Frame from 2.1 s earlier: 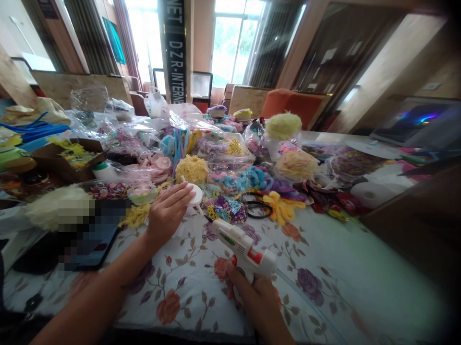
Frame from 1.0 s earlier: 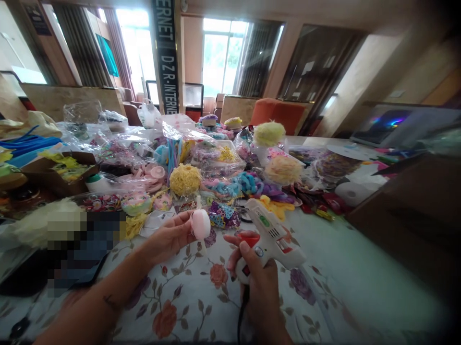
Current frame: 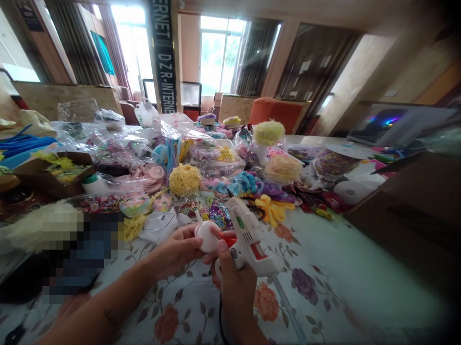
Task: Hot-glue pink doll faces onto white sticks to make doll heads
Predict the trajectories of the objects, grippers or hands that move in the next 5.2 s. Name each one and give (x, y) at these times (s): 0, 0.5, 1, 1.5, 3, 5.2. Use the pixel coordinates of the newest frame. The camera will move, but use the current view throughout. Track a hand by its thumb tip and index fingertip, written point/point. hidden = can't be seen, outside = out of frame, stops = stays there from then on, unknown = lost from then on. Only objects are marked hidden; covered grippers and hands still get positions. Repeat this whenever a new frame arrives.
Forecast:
white hot glue gun with red trigger: (249, 243) (245, 274) (236, 271) (235, 270) (234, 271) hidden
pink doll head with white backing and stick: (208, 236) (189, 212) (191, 214) (191, 215) (185, 206) (188, 211)
left hand: (203, 234)/(216, 229) (177, 207)/(191, 201) (180, 210)/(193, 198) (180, 210)/(192, 199) (172, 202)/(187, 197) (178, 208)/(187, 197)
right hand: (221, 240)/(212, 244) (224, 281)/(218, 282) (218, 278)/(216, 290) (217, 279)/(216, 292) (218, 280)/(219, 296) unknown

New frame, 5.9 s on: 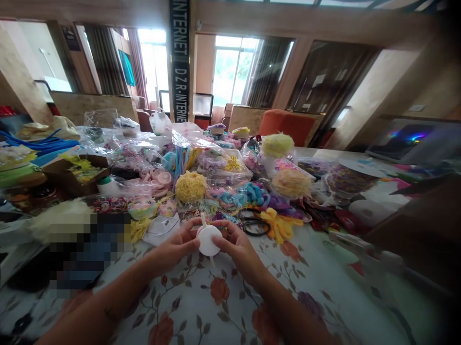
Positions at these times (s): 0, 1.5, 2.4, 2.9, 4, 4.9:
pink doll head with white backing and stick: (210, 241) (215, 246) (215, 249) (218, 253) (218, 251) (211, 246)
left hand: (200, 238)/(210, 222) (207, 246)/(215, 229) (206, 252)/(213, 232) (207, 262)/(214, 236) (207, 257)/(216, 241) (209, 236)/(209, 229)
right hand: (213, 234)/(214, 226) (215, 241)/(210, 238) (214, 245)/(211, 243) (215, 244)/(214, 250) (222, 236)/(217, 251) (213, 241)/(206, 235)

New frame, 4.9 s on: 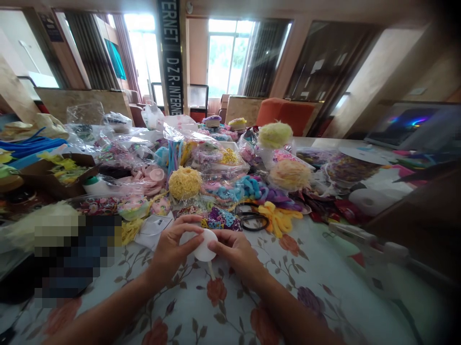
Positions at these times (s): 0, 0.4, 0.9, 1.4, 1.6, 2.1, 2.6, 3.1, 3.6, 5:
pink doll head with white backing and stick: (205, 245) (205, 242) (206, 220) (206, 228) (207, 228) (208, 229) (209, 230) (210, 230) (210, 232) (219, 228)
left hand: (202, 235)/(203, 227) (205, 233)/(205, 226) (201, 211)/(195, 201) (200, 218)/(194, 210) (201, 219)/(194, 212) (201, 221)/(194, 211) (202, 221)/(194, 210) (203, 222)/(193, 211) (207, 227)/(194, 208) (214, 242)/(223, 232)
right hand: (207, 241)/(200, 234) (208, 239)/(205, 232) (220, 235)/(216, 215) (215, 239)/(214, 221) (215, 238)/(214, 221) (214, 237)/(215, 222) (214, 237)/(217, 225) (215, 234)/(215, 224) (214, 235)/(214, 224) (220, 230)/(221, 221)

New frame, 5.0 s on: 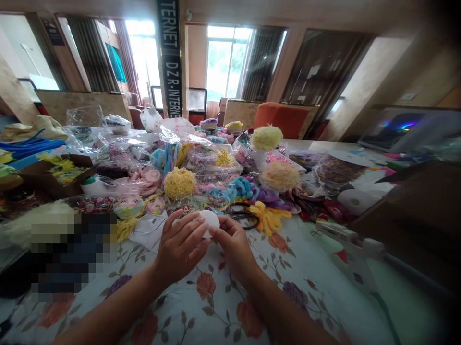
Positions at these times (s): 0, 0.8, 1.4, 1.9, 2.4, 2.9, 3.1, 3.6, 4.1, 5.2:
pink doll head with white backing and stick: (209, 224) (210, 233) (206, 231) (190, 216) (198, 228) (199, 232) (198, 233) (199, 232) (201, 232) (203, 231)
left hand: (204, 238)/(211, 228) (203, 245)/(220, 247) (199, 241)/(213, 241) (191, 221)/(188, 206) (197, 229)/(200, 216) (199, 238)/(201, 221) (200, 239)/(201, 222) (202, 239)/(200, 224) (202, 235)/(200, 221) (201, 231)/(202, 222)
right hand: (210, 226)/(211, 219) (214, 237)/(220, 229) (212, 230)/(214, 229) (227, 212)/(227, 218) (203, 232)/(205, 224) (203, 232)/(201, 228) (203, 233)/(199, 228) (202, 230)/(200, 228) (203, 230)/(202, 227) (205, 227)/(204, 227)

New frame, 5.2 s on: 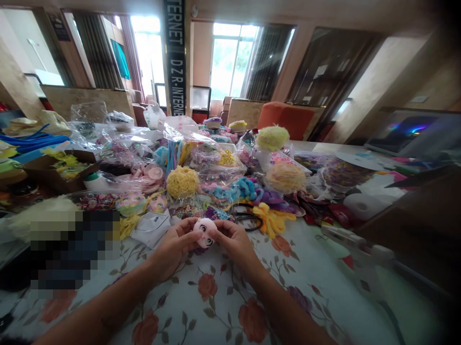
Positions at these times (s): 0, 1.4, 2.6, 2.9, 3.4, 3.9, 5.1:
left hand: (204, 232)/(204, 222) (198, 227)/(191, 219) (199, 230)/(196, 219) (200, 232)/(195, 224) (199, 235)/(194, 220) (200, 239)/(197, 226) (198, 229)/(198, 223)
right hand: (208, 227)/(206, 227) (209, 227)/(212, 235) (210, 228)/(208, 230) (209, 230)/(206, 231) (205, 236)/(206, 222) (204, 240)/(205, 233) (203, 238)/(204, 228)

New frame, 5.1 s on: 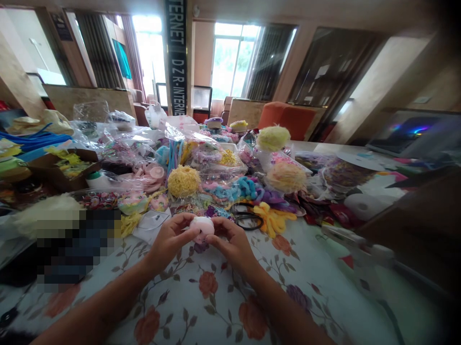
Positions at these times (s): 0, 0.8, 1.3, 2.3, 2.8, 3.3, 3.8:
pink doll head with white backing and stick: (202, 228) (205, 230) (207, 229) (204, 227) (199, 228) (201, 226) (216, 218)
left hand: (199, 227)/(199, 221) (195, 220)/(204, 222) (198, 223)/(204, 219) (196, 227)/(203, 216) (200, 233)/(201, 222) (198, 230)/(200, 217) (191, 218)/(190, 221)
right hand: (204, 236)/(206, 226) (210, 225)/(209, 233) (213, 223)/(209, 233) (211, 228)/(208, 222) (204, 236)/(205, 228) (207, 232)/(207, 223) (225, 213)/(217, 215)

